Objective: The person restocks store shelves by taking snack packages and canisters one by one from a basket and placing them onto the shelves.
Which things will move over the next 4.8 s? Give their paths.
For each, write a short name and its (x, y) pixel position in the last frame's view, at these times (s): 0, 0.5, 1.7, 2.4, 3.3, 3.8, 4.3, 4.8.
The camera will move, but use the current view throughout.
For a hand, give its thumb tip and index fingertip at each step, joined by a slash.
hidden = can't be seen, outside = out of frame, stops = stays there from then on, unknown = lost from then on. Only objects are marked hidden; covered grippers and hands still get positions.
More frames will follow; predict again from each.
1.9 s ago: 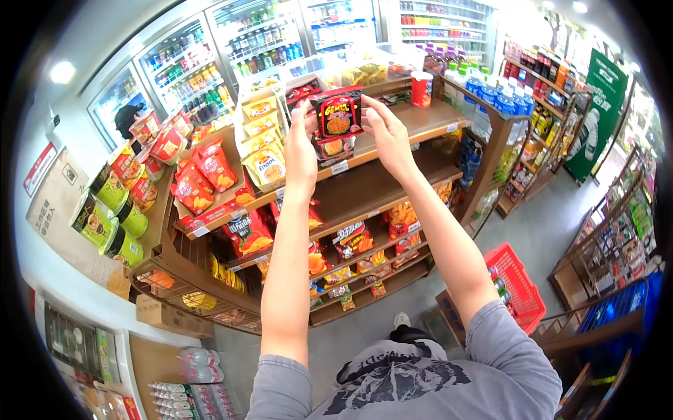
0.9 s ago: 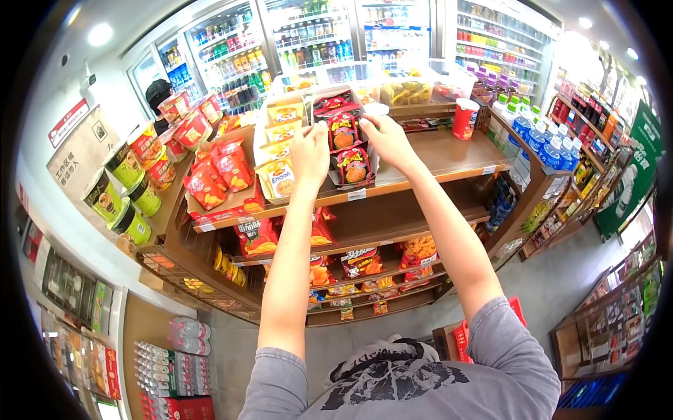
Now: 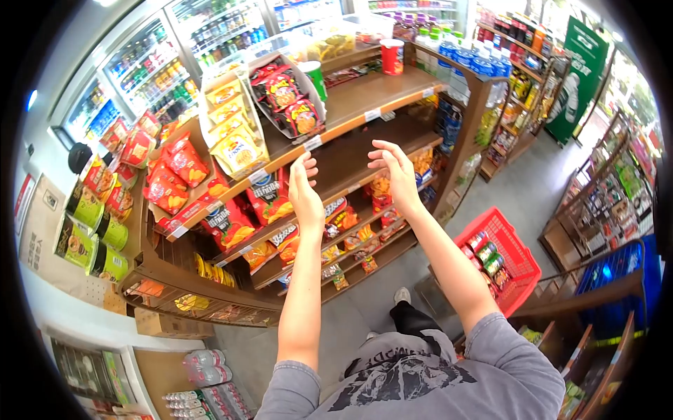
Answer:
black and red Gemez snack packet: (494, 265) (494, 265) (494, 265) (494, 265) (504, 277) (506, 268) (481, 242) (424, 206)
left hand: (296, 167)/(309, 154) (425, 187)/(434, 188) (510, 263)/(508, 268) (513, 264)/(501, 270) (511, 262)/(499, 270) (506, 260)/(503, 261) (477, 243)/(474, 240) (413, 211)/(410, 208)
right hand: (385, 153)/(375, 144) (479, 199)/(467, 193) (530, 286)/(521, 284) (517, 285)/(506, 290) (518, 279)/(513, 281) (522, 277)/(516, 276) (495, 250)/(497, 246) (442, 213)/(444, 208)

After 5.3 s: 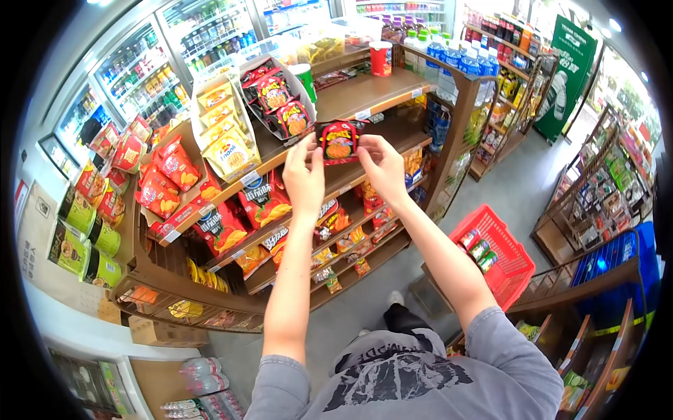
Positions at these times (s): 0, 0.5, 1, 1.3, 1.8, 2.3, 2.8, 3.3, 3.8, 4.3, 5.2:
black and red Gemez snack packet: (339, 142) (285, 109) (289, 115) stops
left hand: (318, 150)/(313, 135) (271, 124)/(262, 111) (280, 125)/(271, 116) (276, 129)/(261, 112) (313, 166)/(308, 152) (385, 207)/(387, 202) (473, 237)/(474, 234) (499, 262)/(499, 262) (493, 259)/(492, 258) (489, 257)/(486, 254) (497, 260)/(492, 260)
right hand: (361, 149)/(362, 140) (305, 104)/(303, 98) (307, 110)/(309, 105) (309, 110)/(311, 98) (343, 155)/(347, 138) (417, 201)/(410, 196) (508, 245)/(502, 241) (531, 278)/(525, 274) (521, 279)/(515, 277) (500, 269)/(497, 270) (497, 265)/(500, 265)

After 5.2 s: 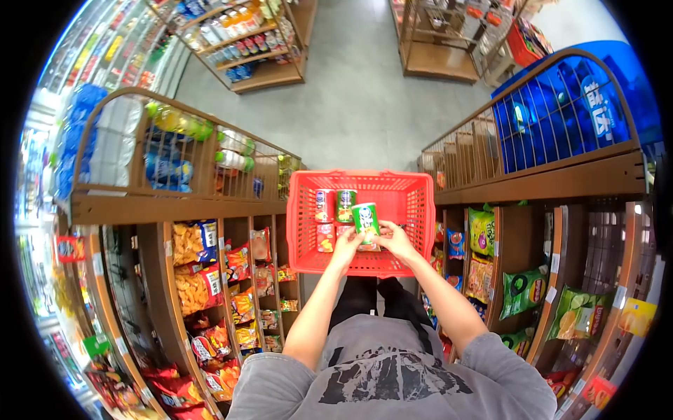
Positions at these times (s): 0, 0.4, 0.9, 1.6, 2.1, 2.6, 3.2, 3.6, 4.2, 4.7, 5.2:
green chip canister with white lid: (366, 222) (351, 253) (290, 309) (149, 375) (92, 357) (97, 336) (99, 343) stops
left hand: (364, 232)/(362, 227) (357, 274)/(339, 258) (299, 336)/(279, 315) (166, 405)/(146, 390) (106, 388)/(93, 374) (100, 350)/(98, 348) (93, 372)/(92, 353) (94, 378)/(92, 356) (150, 397)/(139, 369) (212, 361)/(217, 337) (279, 303)/(293, 283)
right hand: (371, 238)/(377, 222) (364, 266)/(364, 247) (303, 333)/(291, 302) (170, 408)/(144, 389) (105, 385)/(82, 367) (100, 351)/(84, 338) (101, 349)/(88, 338) (91, 344)/(79, 331) (134, 348)/(132, 341) (257, 325)/(243, 313) (390, 246)/(367, 244)

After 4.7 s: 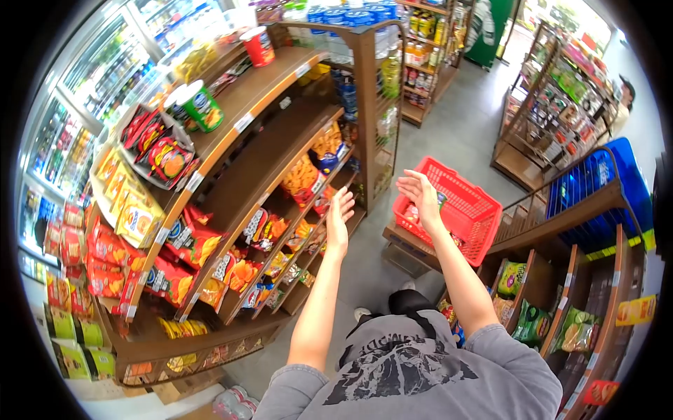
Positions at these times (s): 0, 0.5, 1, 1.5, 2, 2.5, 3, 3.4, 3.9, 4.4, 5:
green chip canister with white lid: (437, 202) (437, 202) (437, 202) (437, 202) (438, 202) (443, 199) (440, 189) (404, 154) (288, 79) (224, 91) (220, 101)
left hand: (332, 198)/(345, 189) (413, 196)/(419, 196) (436, 193)/(439, 199) (433, 187)/(431, 198) (438, 189)/(432, 199) (438, 196)/(432, 198) (435, 195)/(429, 189) (406, 166)/(393, 156) (290, 95)/(272, 82) (217, 109)/(213, 99) (220, 128)/(208, 117)
right hand: (424, 176)/(406, 173) (487, 204)/(471, 202) (482, 217)/(471, 217) (458, 212)/(455, 211) (441, 207)/(442, 210) (446, 204)/(450, 202) (448, 198)/(451, 185) (417, 165)/(416, 146) (306, 86)/(302, 63) (238, 93)/(233, 73) (245, 105)/(239, 80)

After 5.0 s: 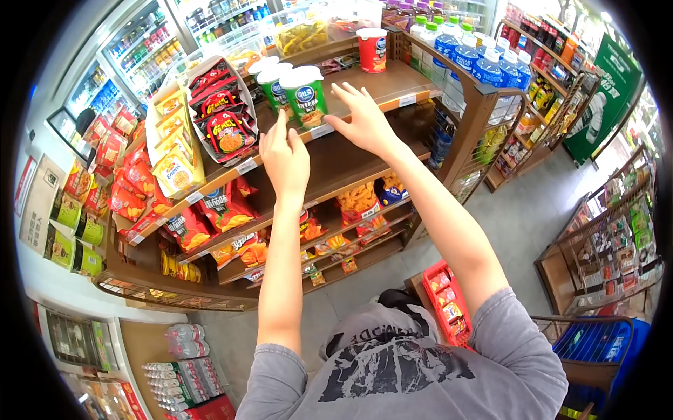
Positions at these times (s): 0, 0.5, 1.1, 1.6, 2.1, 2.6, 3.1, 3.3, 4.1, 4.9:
red chip canister with white lid: (458, 268) (458, 268) (458, 268) (458, 268) (458, 268) (461, 274) (465, 285) (465, 297) (460, 256) (403, 76)
left hand: (291, 131)/(284, 113) (379, 184)/(381, 170) (465, 284)/(467, 278) (461, 278)/(463, 275) (463, 264)/(457, 265) (465, 265)/(459, 269) (462, 281)/(459, 277) (467, 296)/(462, 290) (462, 274)/(454, 251) (403, 86)/(390, 65)
right hand: (330, 116)/(334, 85) (428, 193)/(436, 164) (499, 296)/(501, 287) (474, 304)/(475, 299) (468, 285)/(468, 285) (461, 279)/(464, 282) (471, 294)/(474, 293) (470, 309)/(473, 306) (471, 282)/(483, 259) (415, 97)/(427, 70)

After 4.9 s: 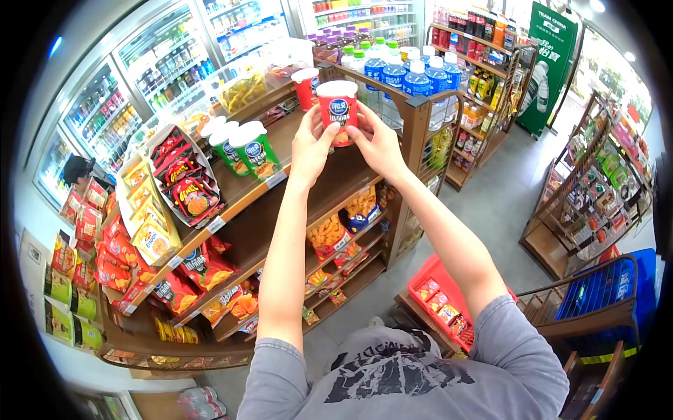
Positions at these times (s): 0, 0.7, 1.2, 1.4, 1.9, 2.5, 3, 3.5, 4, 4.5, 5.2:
red chip canister with white lid: (338, 111) (326, 102) (323, 97) stops
small red chip bag: (437, 301) (437, 301) (437, 301) (437, 301) (437, 301) (437, 301) (437, 301) (437, 301) (442, 300) (455, 295) (424, 311)
left hand: (337, 123)/(322, 105) (317, 115)/(311, 98) (308, 115)/(304, 93) (315, 119)/(321, 98) (404, 208)/(412, 195) (448, 291)/(457, 283) (446, 290)/(450, 287) (447, 297)/(446, 298) (436, 300)/(439, 295) (449, 292)/(446, 287) (421, 323)/(414, 307)
right hand: (350, 129)/(357, 101) (335, 111)/(338, 90) (338, 110)/(343, 87) (355, 121)/(356, 101) (443, 227)/(441, 220) (483, 305)/(481, 299) (478, 317)/(477, 313) (448, 304)/(448, 306) (444, 303)/(445, 305) (456, 301)/(462, 296) (433, 321)/(438, 305)

